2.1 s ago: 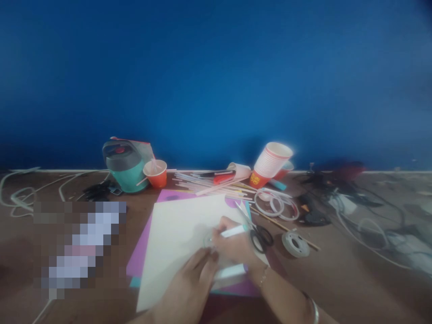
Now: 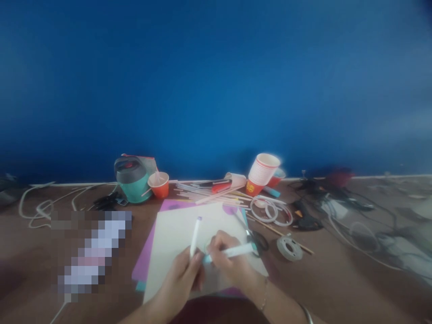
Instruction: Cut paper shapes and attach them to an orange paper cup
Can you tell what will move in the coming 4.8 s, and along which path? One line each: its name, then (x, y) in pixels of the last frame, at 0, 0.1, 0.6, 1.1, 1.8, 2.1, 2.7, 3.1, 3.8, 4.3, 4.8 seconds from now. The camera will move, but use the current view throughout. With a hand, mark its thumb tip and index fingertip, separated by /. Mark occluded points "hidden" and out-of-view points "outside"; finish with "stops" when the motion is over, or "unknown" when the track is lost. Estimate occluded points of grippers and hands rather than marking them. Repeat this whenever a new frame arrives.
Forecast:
white marker with teal cap: (233, 252) (234, 257) (204, 228) (194, 196) (198, 199) stops
white marker with purple end: (196, 238) (197, 239) (175, 219) (173, 190) hidden hidden hidden hidden hidden hidden hidden
small cream paper circle: hidden hidden hidden (217, 252) (216, 250) (215, 236) (217, 226) (223, 201) (209, 197) stops
small orange paper cup with stick: (159, 184) (159, 184) (159, 184) (159, 184) (159, 184) (159, 184) (160, 183) (204, 215) (208, 223) stops
left hand: (201, 251)/(202, 273) (203, 254)/(205, 277) (186, 230)/(184, 248) (182, 195)/(181, 198) (189, 201)/(190, 196) (189, 203)/(190, 195) (161, 187)/(163, 184) (198, 210)/(202, 209) (207, 209)/(203, 199) (202, 204)/(205, 200) (202, 205)/(205, 203)
right hand: (208, 246)/(218, 257) (209, 248)/(222, 260) (210, 249)/(212, 240) (218, 258)/(212, 243) (220, 251)/(213, 237) (220, 234)/(216, 232) (220, 223)/(219, 225) (228, 200)/(224, 199) (217, 197)/(205, 192) (215, 200)/(208, 192) (214, 200)/(210, 202)

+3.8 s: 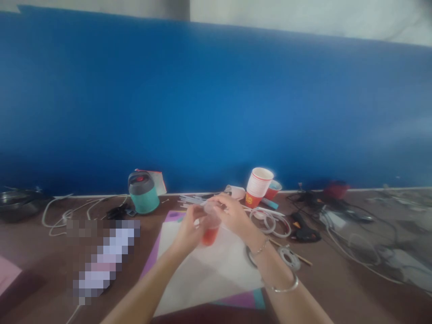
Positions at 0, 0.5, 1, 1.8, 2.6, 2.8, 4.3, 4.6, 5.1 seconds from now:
small cream paper circle: (210, 207) (209, 207) (208, 208) (207, 208) (208, 208) (208, 208) (177, 191) (165, 188) (160, 189)
small orange paper cup with stick: (209, 231) (209, 232) (208, 232) (208, 233) (207, 233) (207, 233) (181, 210) (169, 206) (164, 204)
black-handled scissors: (250, 254) (250, 254) (250, 254) (250, 254) (250, 254) (250, 254) (250, 254) (250, 254) (248, 243)
left hand: (208, 219)/(205, 209) (204, 215)/(207, 211) (204, 215)/(207, 213) (204, 215)/(206, 214) (204, 216)/(208, 216) (203, 215)/(206, 216) (176, 199)/(175, 200) (163, 196)/(162, 195) (159, 197)/(160, 198)
right hand: (217, 207)/(207, 203) (215, 210)/(209, 203) (215, 210)/(211, 212) (214, 211)/(211, 213) (214, 211)/(212, 213) (213, 210)/(211, 213) (237, 223)/(238, 229) (253, 236)/(245, 235) unknown

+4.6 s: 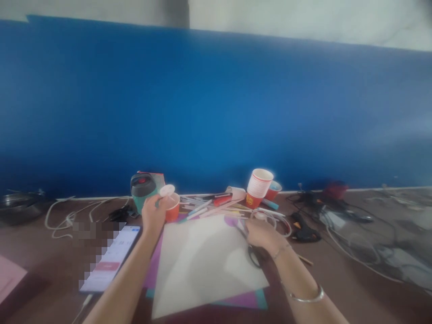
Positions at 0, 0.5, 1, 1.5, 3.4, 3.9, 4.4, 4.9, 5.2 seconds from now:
small cream paper circle: (167, 190) (162, 191) (157, 191) (163, 192) (183, 192) (188, 210) (187, 215) stops
small orange paper cup with stick: (171, 208) (166, 206) (163, 207) (166, 206) (184, 199) stops
cream paper sheet: (206, 261) (206, 261) (206, 261) (206, 261) (206, 261) (206, 261) (207, 260) (206, 275) (205, 276)
black-handled scissors: (250, 246) (249, 240) (248, 236) (249, 236) (253, 235) stops
left hand: (165, 198)/(164, 197) (161, 198)/(162, 200) (155, 199)/(156, 200) (158, 198)/(160, 202) (180, 198)/(178, 204) (180, 209)/(179, 210) (218, 249)/(220, 231) (198, 236)/(201, 225) (189, 215)/(191, 213)

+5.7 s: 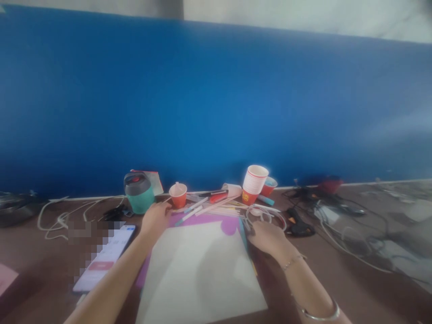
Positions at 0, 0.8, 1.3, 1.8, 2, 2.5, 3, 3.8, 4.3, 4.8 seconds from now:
white marker with purple end: hidden hidden (182, 214) (228, 228) (230, 227) (230, 220) (233, 216) (247, 237) (241, 233) (243, 240)
cream paper sheet: (200, 273) (200, 273) (200, 273) (200, 273) (200, 273) (197, 272) (178, 275) (179, 272) (179, 273) (178, 269)
purple paper sheet: (203, 220) (203, 220) (203, 220) (203, 220) (203, 220) (203, 220) (185, 223) (142, 236) stops
black-handled scissors: (248, 229) (248, 229) (251, 232) (257, 238) stops
left hand: (171, 209)/(173, 208) (171, 222)/(174, 221) (180, 218)/(182, 217) (218, 241)/(223, 238) (219, 241)/(223, 235) (221, 272)/(227, 257) (217, 285)/(227, 283) (228, 318)/(227, 277) (227, 321)/(224, 269) outside/(221, 266)
right hand: (255, 236)/(251, 229) (252, 236)/(251, 230) (244, 222)/(245, 228) (218, 222)/(212, 226) (219, 224)/(214, 227) (235, 213)/(230, 216) (237, 211)/(233, 213) (238, 227)/(235, 234) (230, 229)/(233, 242) (229, 234)/(229, 244)

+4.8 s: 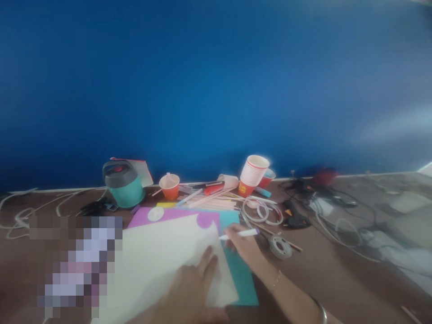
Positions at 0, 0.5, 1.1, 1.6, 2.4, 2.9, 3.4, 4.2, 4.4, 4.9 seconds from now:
white marker with purple end: (240, 234) (239, 234) (241, 234) (253, 260) (254, 265) stops
cream paper sheet: (169, 266) (168, 259) (174, 251) stops
left hand: (222, 323)/(216, 260) (207, 300)/(221, 270) (214, 292)/(227, 269) (214, 292)/(224, 283) (215, 294)/(227, 287) stops
right hand: (225, 228)/(225, 238) (226, 229)/(226, 238) (228, 229)/(228, 238) (236, 256)/(244, 265) (237, 261)/(246, 269) (237, 265)/(247, 273) stops

